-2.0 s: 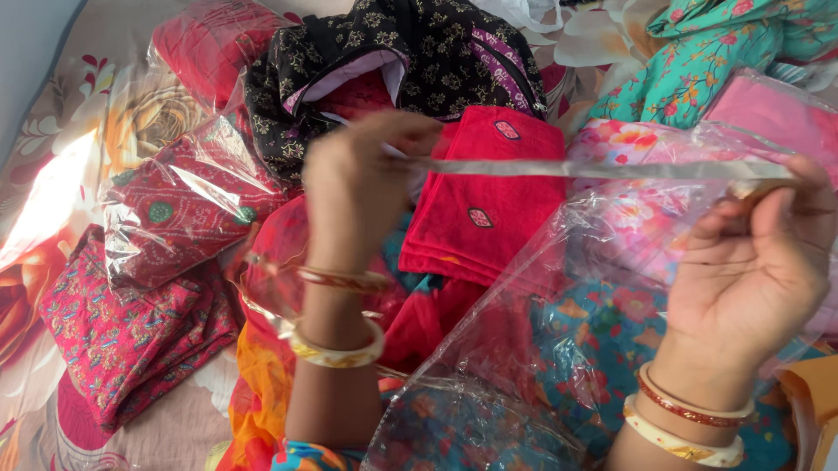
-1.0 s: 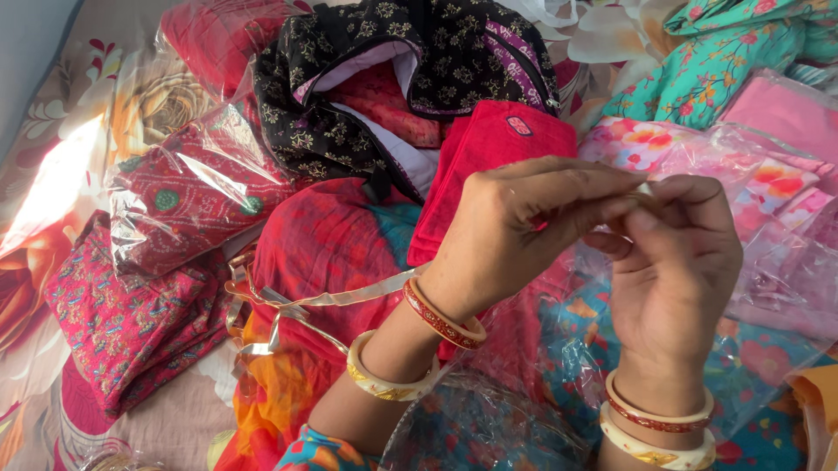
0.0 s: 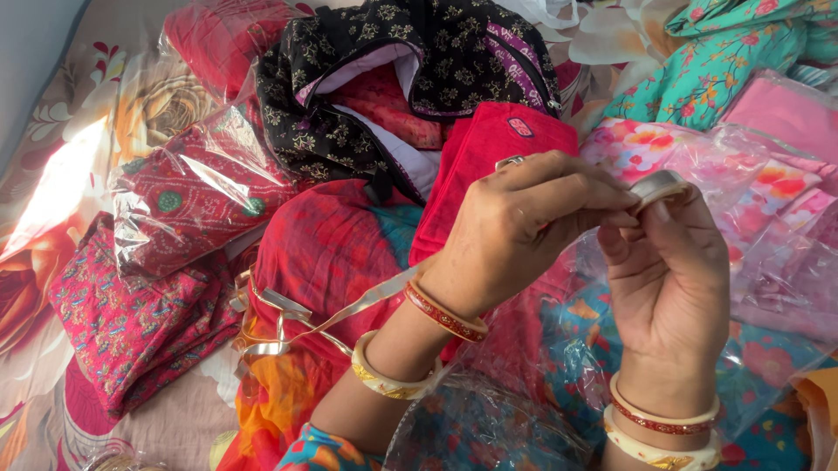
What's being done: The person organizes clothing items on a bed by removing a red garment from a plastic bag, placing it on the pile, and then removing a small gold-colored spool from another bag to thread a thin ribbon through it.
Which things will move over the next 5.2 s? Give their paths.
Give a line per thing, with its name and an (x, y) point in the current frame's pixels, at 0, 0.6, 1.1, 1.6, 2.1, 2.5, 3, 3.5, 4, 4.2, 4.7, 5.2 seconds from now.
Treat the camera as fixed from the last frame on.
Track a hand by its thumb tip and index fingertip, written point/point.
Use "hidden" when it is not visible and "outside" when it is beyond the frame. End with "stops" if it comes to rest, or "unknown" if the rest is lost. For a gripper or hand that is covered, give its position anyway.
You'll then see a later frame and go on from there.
small roll of shiny gold ribbon: (659, 192) (622, 205) (644, 202) (638, 208) (629, 210) (655, 205) (602, 221) (624, 223) (667, 201) (643, 200) (632, 212) (629, 208)
left hand: (600, 219)/(621, 199) (592, 207)/(608, 197) (616, 222)/(620, 197) (600, 218)/(626, 196) (587, 214)/(623, 190) (615, 225)/(628, 200) (584, 210)/(607, 192) (580, 211)/(614, 196) (627, 233)/(638, 190) (610, 222)/(627, 190) (591, 218)/(622, 193) (593, 223)/(624, 190)
right hand: (667, 210)/(662, 200) (609, 216)/(643, 177) (639, 220)/(646, 201) (625, 223)/(643, 199) (607, 223)/(638, 183) (647, 221)/(655, 199) (602, 233)/(615, 206) (637, 234)/(635, 216) (669, 222)/(674, 213) (632, 216)/(648, 197) (634, 222)/(637, 198) (606, 228)/(635, 187)

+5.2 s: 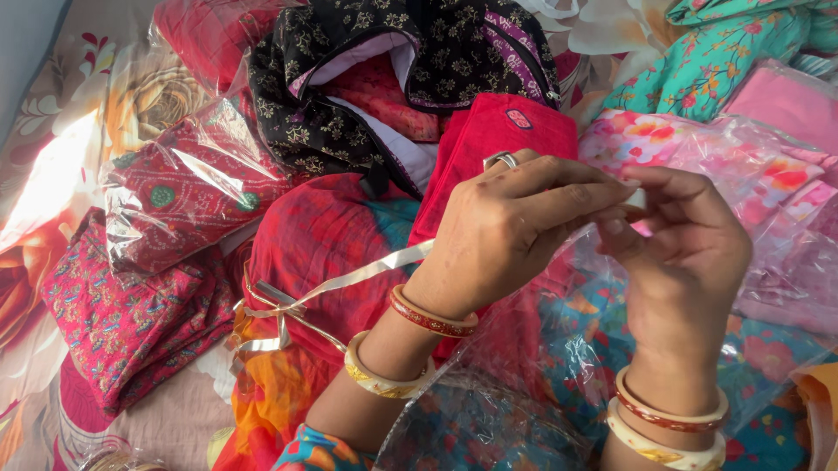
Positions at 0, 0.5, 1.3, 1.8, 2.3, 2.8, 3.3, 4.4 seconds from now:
small roll of shiny gold ribbon: (630, 203) (650, 203) (634, 211) (646, 199) (648, 194) (612, 200) (657, 195) (644, 200)
left hand: (592, 219)/(624, 185) (602, 220)/(632, 184) (565, 206)/(609, 187) (578, 197)/(614, 185) (605, 223)/(616, 179) (573, 203)/(609, 188) (611, 219)/(622, 189) (573, 202)/(618, 179)
right hand: (607, 223)/(636, 181) (648, 221)/(663, 202) (641, 219)/(650, 200) (660, 208)/(664, 193) (659, 207)/(667, 193) (588, 213)/(612, 188) (649, 212)/(662, 196) (662, 212)/(669, 200)

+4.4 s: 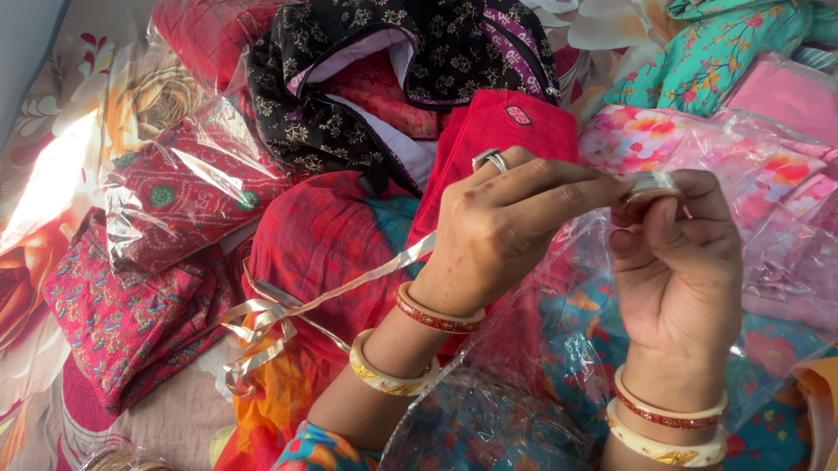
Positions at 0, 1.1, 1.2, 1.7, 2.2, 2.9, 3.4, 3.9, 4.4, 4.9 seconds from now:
small roll of shiny gold ribbon: (647, 196) (645, 198) (652, 196) (624, 199) (653, 202) (633, 202) (658, 190) (615, 208) (660, 197) (662, 197)
left hand: (575, 198)/(621, 175) (579, 202)/(614, 182) (589, 209)/(628, 183) (580, 207)/(615, 194) (613, 224)/(634, 192) (587, 209)/(624, 187) (606, 228)/(637, 180) (580, 208)/(613, 180) (573, 209)/(629, 178) (598, 227)/(646, 173)
right hand: (666, 208)/(673, 196) (649, 209)/(665, 189) (660, 214)/(669, 189) (608, 213)/(631, 181) (645, 221)/(652, 197) (627, 209)/(642, 190) (660, 212)/(669, 198) (598, 216)/(622, 186) (669, 209)/(683, 190) (655, 218)/(654, 196)

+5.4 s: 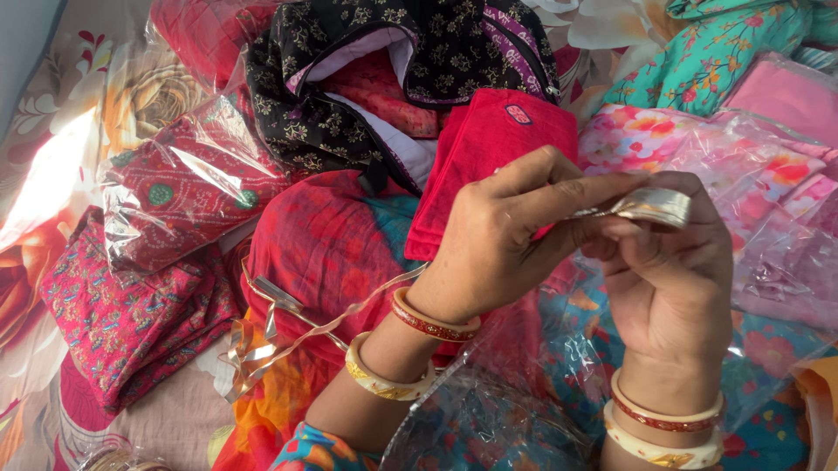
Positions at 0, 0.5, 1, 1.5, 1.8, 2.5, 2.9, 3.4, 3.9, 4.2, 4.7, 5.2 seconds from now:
small roll of shiny gold ribbon: (652, 208) (626, 202) (615, 201) (620, 202) (627, 211) (606, 213) (606, 226) (606, 227) (627, 224) (587, 210) (622, 222) (608, 215)
left hand: (600, 230)/(627, 177) (602, 220)/(620, 168) (579, 201)/(576, 181) (573, 209)/(562, 195) (582, 198)/(580, 202) (591, 209)/(570, 208) (595, 222)/(569, 224) (592, 221)/(550, 231) (584, 218)/(554, 225) (597, 223)/(562, 209) (590, 221)/(558, 226) (594, 216)/(556, 227)
right hand: (641, 232)/(649, 203) (621, 207)/(652, 180) (618, 201)/(638, 177) (629, 189)/(644, 182) (623, 212)/(653, 193) (579, 224)/(635, 182) (590, 216)/(605, 210) (582, 219)/(606, 197) (595, 236)/(621, 198) (602, 215)/(597, 198) (604, 224)/(634, 202) (596, 219)/(630, 196)

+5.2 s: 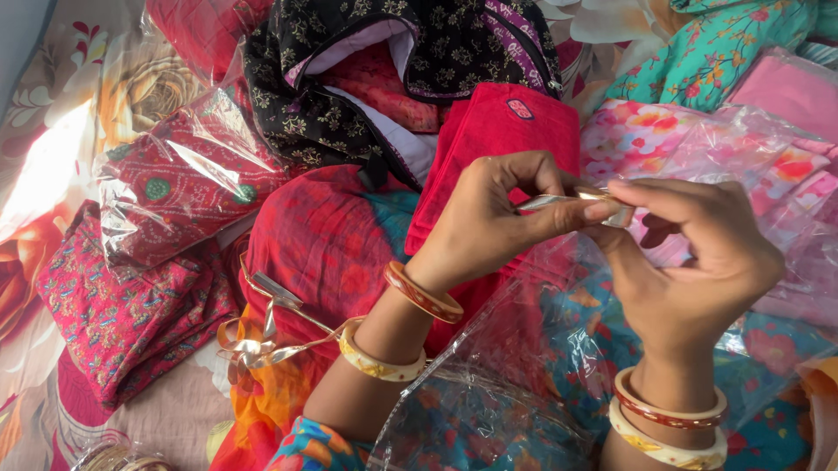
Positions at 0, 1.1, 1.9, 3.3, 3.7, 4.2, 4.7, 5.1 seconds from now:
small roll of shiny gold ribbon: (606, 208) (583, 205) (608, 222) (638, 228) (596, 199) (630, 228) (594, 201) (631, 231)
left hand: (592, 209)/(553, 220) (591, 216)/(550, 206) (599, 219)/(560, 219) (590, 218)/(570, 223) (596, 206)/(552, 198) (586, 217)/(563, 228) (599, 215)/(556, 203) (591, 230)/(571, 233)
right hand: (594, 213)/(628, 189) (592, 208)/(597, 191) (574, 234)/(611, 196) (606, 240)/(635, 205) (597, 206)/(622, 183) (604, 236)/(640, 202) (602, 202)/(611, 182) (598, 233)/(629, 199)

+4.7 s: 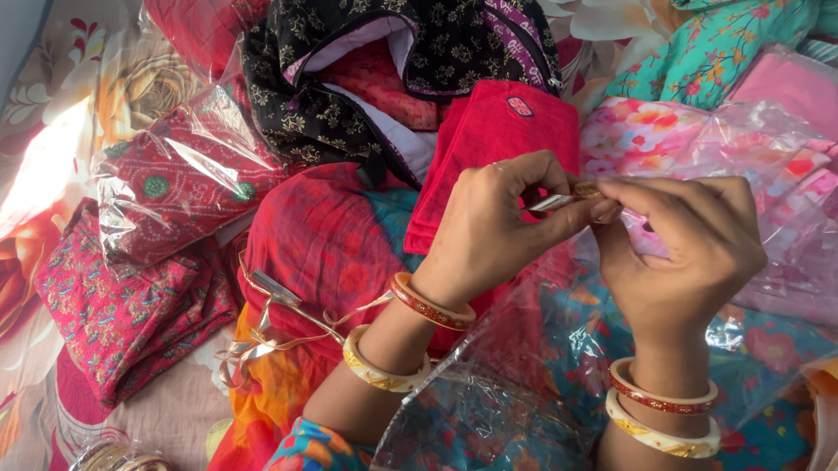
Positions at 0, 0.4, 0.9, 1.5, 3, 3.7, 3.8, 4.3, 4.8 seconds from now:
small roll of shiny gold ribbon: (593, 199) (630, 230) (603, 205) (589, 195) (594, 190) (607, 202) (594, 195) (629, 211) (621, 209)
left hand: (599, 213)/(555, 201) (590, 229)/(570, 231) (599, 216)/(559, 224) (591, 213)/(551, 205) (592, 206)/(553, 199) (594, 209)/(552, 213) (590, 211)/(556, 203) (586, 203)/(579, 219) (584, 200)/(576, 221)
right hand: (601, 200)/(611, 179) (597, 232)/(629, 197) (598, 200)/(615, 185) (595, 203)/(611, 183) (597, 204)/(621, 178) (594, 207)/(628, 182) (596, 199)/(612, 179) (609, 222)/(640, 191) (599, 208)/(631, 188)

